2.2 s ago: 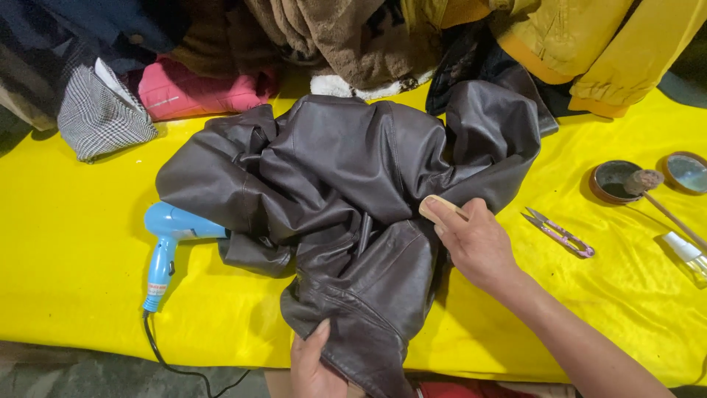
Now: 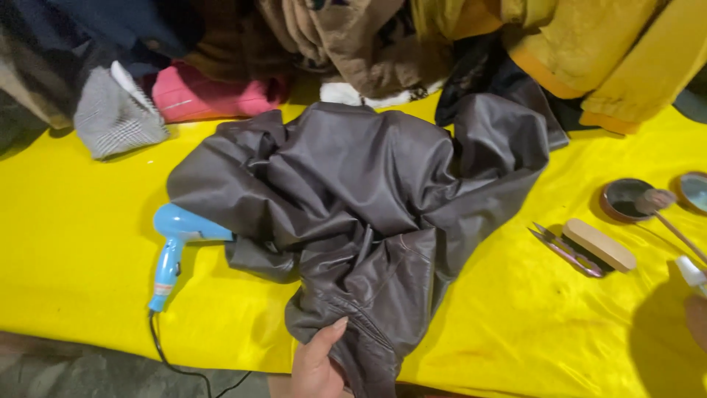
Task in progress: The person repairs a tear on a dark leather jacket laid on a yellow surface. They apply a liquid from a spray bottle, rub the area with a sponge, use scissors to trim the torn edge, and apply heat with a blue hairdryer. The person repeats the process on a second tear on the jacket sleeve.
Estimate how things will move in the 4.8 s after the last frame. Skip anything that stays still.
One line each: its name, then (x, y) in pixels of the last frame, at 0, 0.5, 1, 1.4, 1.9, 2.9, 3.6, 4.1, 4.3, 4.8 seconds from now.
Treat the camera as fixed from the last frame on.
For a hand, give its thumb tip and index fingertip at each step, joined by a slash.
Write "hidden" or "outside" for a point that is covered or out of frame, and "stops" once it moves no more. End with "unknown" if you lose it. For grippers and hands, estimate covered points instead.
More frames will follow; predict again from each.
small clear spray bottle with white nozzle: hidden (441, 290) (443, 235) (437, 227) (423, 234) (408, 275) (473, 238) (470, 229) (469, 222) (479, 225)
left hand: (340, 321)/(345, 297) (338, 321)/(330, 298) (337, 323)/(334, 302) (335, 319)/(337, 299) (331, 302)/(342, 283) (348, 295)/(351, 276) (339, 297)/(345, 279) (344, 297)/(348, 276) (342, 294)/(351, 274) (339, 287)/(349, 269)

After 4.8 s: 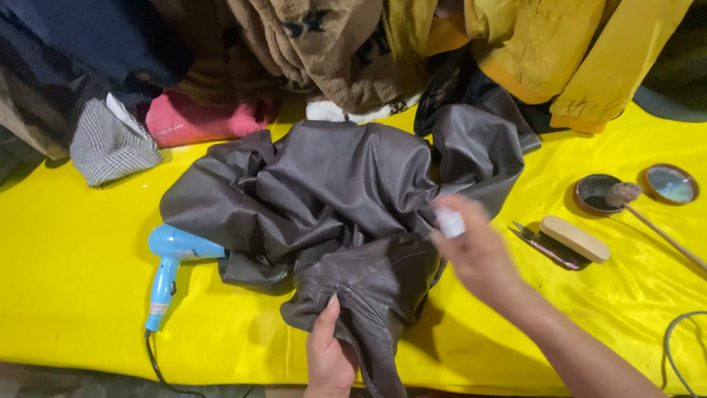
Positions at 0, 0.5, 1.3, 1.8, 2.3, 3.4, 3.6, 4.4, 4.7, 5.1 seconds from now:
dark brown leather jacket: (345, 223) (344, 222) (338, 220) hidden hidden (353, 213) (352, 211) (352, 209) stops
wooden bristle brush: (574, 240) (574, 240) (574, 240) (585, 212) stops
small clear spray bottle with white nozzle: (452, 227) (421, 244) (647, 241) (629, 248) stops
pink-handled thread snip scissors: (547, 247) (547, 247) (547, 247) (547, 247) (533, 248) (403, 293) (416, 264) (429, 237) (424, 238) (435, 216)
left hand: (333, 297)/(342, 279) (333, 305)/(336, 287) (313, 296)/(327, 275) unknown
right hand: (434, 239)/(431, 211) (404, 263)/(395, 230) (630, 248)/(644, 223) (552, 251)/(556, 232) (527, 253)/(529, 244) (392, 297)/(376, 286) (392, 297)/(384, 291) (402, 267)/(387, 253) (397, 259)/(399, 258) (407, 242)/(403, 236)

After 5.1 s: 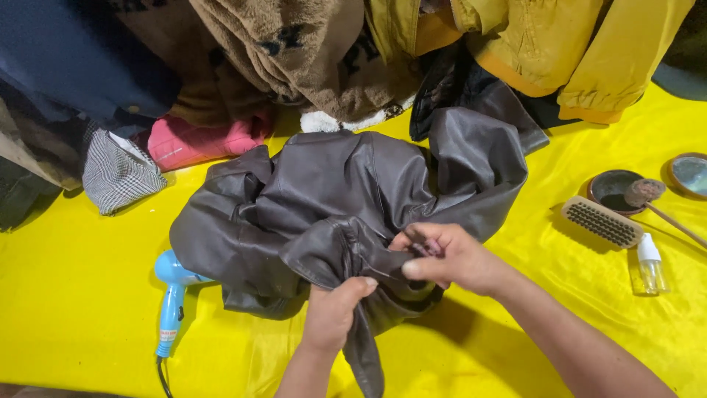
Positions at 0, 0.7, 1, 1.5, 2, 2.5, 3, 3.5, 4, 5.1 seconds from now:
pink-handled thread snip scissors: (425, 247) (416, 251) (426, 242) (428, 227) (428, 220) (415, 243) (399, 274) (398, 269) (396, 264) (413, 232)
left hand: (371, 278)/(366, 247) (393, 298)/(392, 259) (360, 268)/(363, 256) (375, 266)/(377, 245) (355, 249)/(359, 241) (388, 263)/(380, 242) (387, 277)/(375, 248) (375, 270)/(370, 244) (378, 275)/(369, 251) (386, 284)/(388, 269)
right hand: (404, 266)/(401, 258) (391, 262)/(387, 257) (402, 259)/(425, 263) (405, 239)/(404, 241) (411, 227)/(419, 229) (397, 242)/(398, 239) (382, 267)/(377, 242) (420, 238)/(398, 207) (390, 269)/(381, 246) (413, 237)/(404, 220)

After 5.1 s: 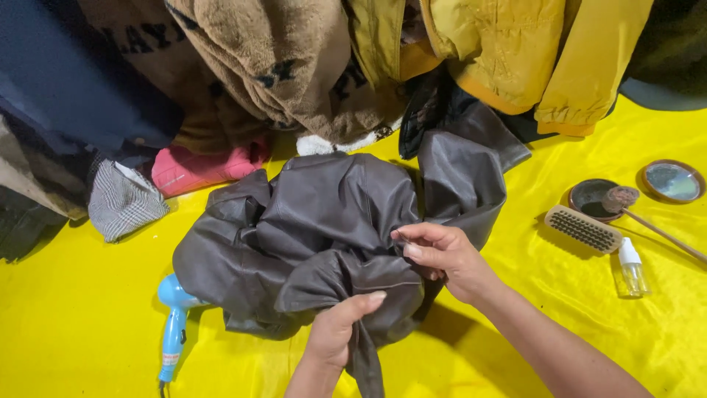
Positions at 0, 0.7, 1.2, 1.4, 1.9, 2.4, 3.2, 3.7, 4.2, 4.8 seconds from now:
pink-handled thread snip scissors: (407, 244) (401, 286) (396, 276) (401, 277) (426, 245) (419, 256) (402, 268) (400, 271) (428, 238) (436, 220)
left hand: (382, 296)/(385, 282) (363, 285)/(370, 271) (363, 282)/(368, 276) (359, 281)/(370, 269) (347, 274)/(356, 266) (372, 281)/(381, 273) (357, 280)/(363, 266) (358, 280)/(365, 265) (337, 266)/(363, 253) (317, 263)/(342, 257)
right hand: (407, 249)/(398, 234) (395, 299)/(384, 274) (398, 285)/(387, 261) (400, 284)/(389, 262) (409, 261)/(421, 266) (402, 269)/(388, 243) (400, 277)/(388, 258) (399, 279)/(387, 255) (402, 247)/(403, 241) (418, 226)/(419, 204)

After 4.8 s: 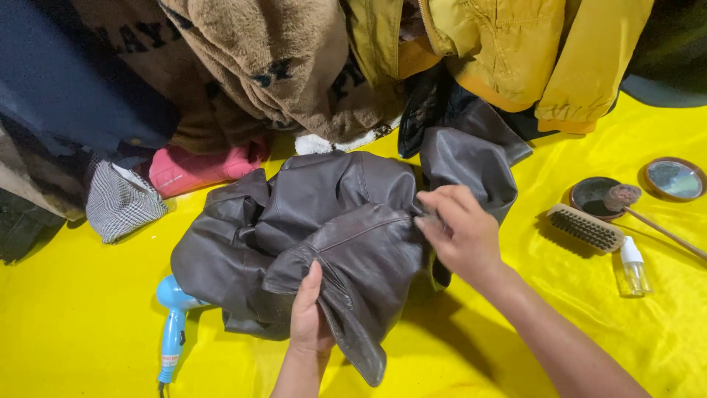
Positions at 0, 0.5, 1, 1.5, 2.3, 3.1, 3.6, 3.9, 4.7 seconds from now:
dark brown leather jacket: (340, 243) (340, 243) (342, 241) (333, 241) (334, 244) (338, 245) (339, 243) (343, 242) (356, 228)
pink-handled thread snip scissors: (433, 220) (410, 251) (397, 257) (448, 232) (604, 292) stops
left hand: (314, 263)/(341, 257) (322, 262)/(333, 258) (358, 291)/(345, 271) (332, 263)/(342, 255) (362, 308)/(358, 288) (367, 328)/(362, 304) (369, 321)/(365, 301) (371, 315)/(366, 295) (324, 248)/(337, 248)
right hand: (416, 226)/(417, 204) (388, 269)/(381, 230) (385, 260)/(387, 236) (435, 253)/(426, 219) (399, 317)/(377, 272) (360, 256)/(365, 262) (358, 273)/(362, 254) (389, 225)/(380, 218) (368, 255)/(365, 251)

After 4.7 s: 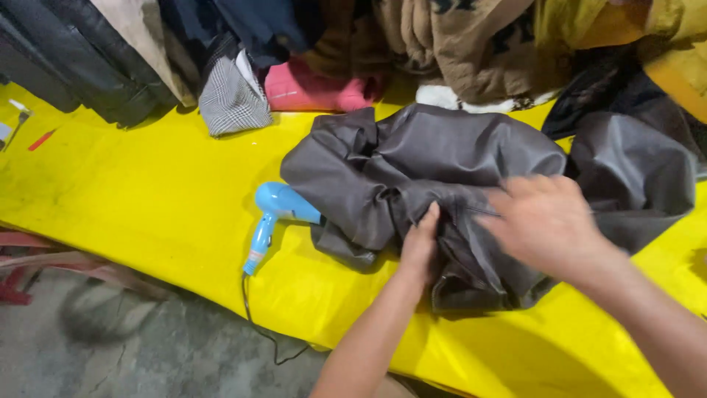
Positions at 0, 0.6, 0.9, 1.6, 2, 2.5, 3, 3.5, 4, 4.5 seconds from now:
dark brown leather jacket: (470, 199) (452, 203) (455, 206) (460, 210) (465, 213) (459, 209) (464, 206) stops
blue hairdryer: (277, 212) (281, 216) (281, 223) (522, 98) outside (681, 278) (603, 271) (644, 267) outside (565, 259)
left hand: (434, 207)/(437, 213) (453, 214)/(459, 219) (454, 226)/(457, 229) unknown
right hand: (485, 229)/(480, 224) (235, 258)/(251, 239) (256, 268)/(262, 258) (553, 247)/(559, 128) outside (648, 355)/(648, 313) (595, 361)/(587, 312) (622, 350)/(619, 306) (665, 360)/(670, 320) (553, 338)/(547, 293)

